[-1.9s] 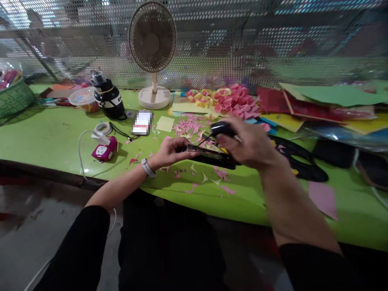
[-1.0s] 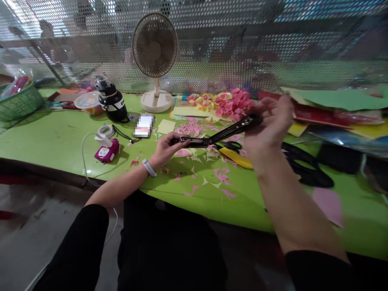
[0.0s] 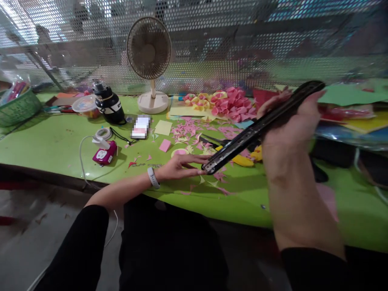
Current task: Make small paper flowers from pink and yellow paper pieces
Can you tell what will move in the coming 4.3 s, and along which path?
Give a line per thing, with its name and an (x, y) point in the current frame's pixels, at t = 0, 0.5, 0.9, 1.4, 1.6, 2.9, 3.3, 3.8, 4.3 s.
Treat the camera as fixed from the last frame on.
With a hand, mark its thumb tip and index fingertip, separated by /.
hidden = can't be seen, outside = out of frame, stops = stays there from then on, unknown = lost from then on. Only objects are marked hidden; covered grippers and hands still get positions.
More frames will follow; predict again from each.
black stapler: (261, 129) (220, 157) (210, 155) (218, 145) (223, 143) (188, 140) (189, 144) (191, 126) (214, 124)
left hand: (203, 177)/(209, 164) (189, 167)/(188, 172) (188, 168)/(186, 172) unknown
right hand: (323, 81)/(293, 96) (223, 111)/(221, 120) (200, 125)/(203, 124) (230, 108)/(230, 111) (245, 107)/(237, 113) (188, 141)/(187, 126) (185, 142)/(183, 128) (197, 132)/(196, 125) (217, 129)/(218, 121)

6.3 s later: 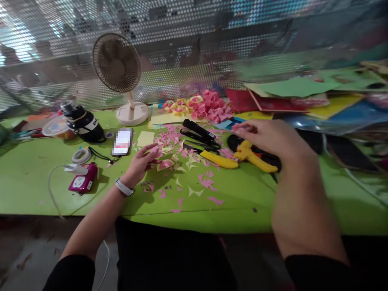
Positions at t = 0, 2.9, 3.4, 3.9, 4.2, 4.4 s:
small folded pink paper: (156, 151) (150, 149) (149, 145) (150, 146) stops
left hand: (158, 151)/(158, 146) (158, 153)/(155, 152) (155, 151)/(151, 148) (155, 150)/(153, 152) (156, 149)/(154, 156) (157, 151)/(157, 155)
right hand: (236, 133)/(238, 133) (191, 125)/(195, 127) (208, 129)/(205, 129) (204, 133)/(203, 135) (202, 135)/(202, 137) (200, 138)/(200, 140)

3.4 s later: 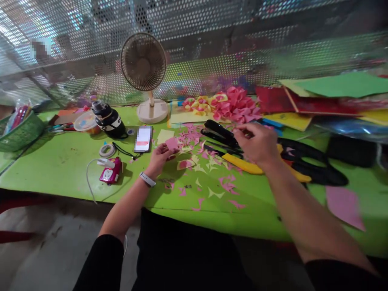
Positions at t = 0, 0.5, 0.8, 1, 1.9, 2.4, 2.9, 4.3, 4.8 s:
small folded pink paper: (172, 144) (173, 145) (173, 146) (174, 147) (178, 150) (178, 150) (172, 143) (168, 147) hidden
yellow paper square: (165, 137) (165, 137) (165, 137) (165, 137) (165, 140) (173, 138) (185, 141) (181, 139) (175, 143)
left hand: (177, 149)/(172, 146) (177, 148)/(174, 149) (179, 148)/(175, 153) (179, 149)/(177, 153) (181, 152)/(181, 157) (183, 153)/(182, 156) (175, 146)/(174, 149) (170, 148)/(163, 148) (176, 145)/(175, 145)
right hand: (236, 130)/(230, 130) (230, 134)/(228, 135) (227, 136)/(226, 137) (224, 138)/(224, 140) (169, 144)/(172, 139) (179, 139)/(180, 132) (195, 136)/(196, 125) (185, 142)/(183, 136) (178, 149)/(173, 137)

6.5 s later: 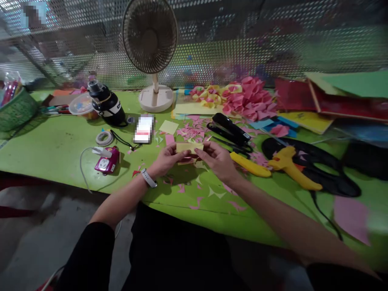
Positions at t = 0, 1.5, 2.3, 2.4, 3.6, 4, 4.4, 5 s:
yellow paper square: (190, 148) (192, 150) (188, 149) (188, 150) (190, 148) (198, 140) (186, 145) (190, 149)
left hand: (190, 153)/(189, 148) (189, 156)/(186, 150) (190, 157)/(186, 141) (189, 158)/(186, 141) (188, 156)/(185, 141) (180, 143)/(178, 136) (182, 144)/(181, 146) (190, 156)/(185, 157)
right hand: (195, 151)/(196, 150) (192, 155)/(193, 155) (192, 156)/(194, 158) (192, 156)/(194, 159) (194, 154)/(200, 159) (199, 146)/(201, 152) (194, 157)/(192, 152) (193, 160)/(191, 159)

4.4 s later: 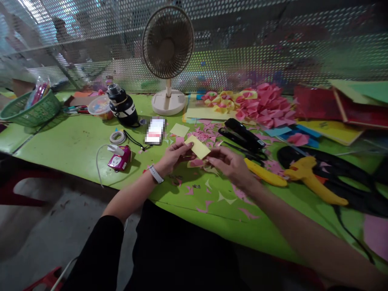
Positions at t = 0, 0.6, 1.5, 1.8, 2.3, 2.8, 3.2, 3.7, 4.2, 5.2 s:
yellow paper square: (198, 147) (201, 151) (202, 152) (203, 151) (204, 158) (203, 160) (202, 158) (201, 159) (204, 160) (169, 135)
left hand: (193, 146)/(192, 148) (201, 158)/(195, 159) (204, 159)/(204, 161) (203, 159)/(201, 163) (205, 163)/(202, 166) (207, 167)/(200, 169) (207, 166)/(203, 168) (208, 165)/(203, 169) (205, 161)/(199, 163) (166, 124)/(168, 128)
right hand: (206, 159)/(204, 154) (205, 161)/(202, 161) (204, 157)/(206, 158) (203, 156)/(207, 158) (206, 154)/(208, 159) (206, 155)/(208, 160) (205, 155)/(208, 161) (204, 157)/(213, 167) (204, 156)/(212, 166) (178, 139)/(185, 139)

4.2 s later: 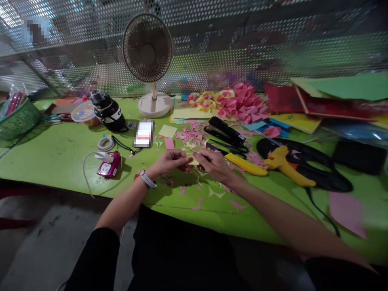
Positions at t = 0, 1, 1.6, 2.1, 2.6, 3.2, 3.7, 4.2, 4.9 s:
yellow paper square: (193, 160) (157, 138) (162, 136) (163, 137) (161, 135) hidden hidden hidden hidden
left hand: (193, 161)/(189, 163) (154, 128)/(156, 132) (161, 130)/(163, 134) (163, 132)/(165, 134) (158, 129)/(159, 133) (142, 126)/(153, 135) (144, 126)/(153, 134) (150, 126)/(156, 135) (149, 127)/(156, 135)
right hand: (192, 156)/(201, 165) (168, 142)/(174, 140) unknown

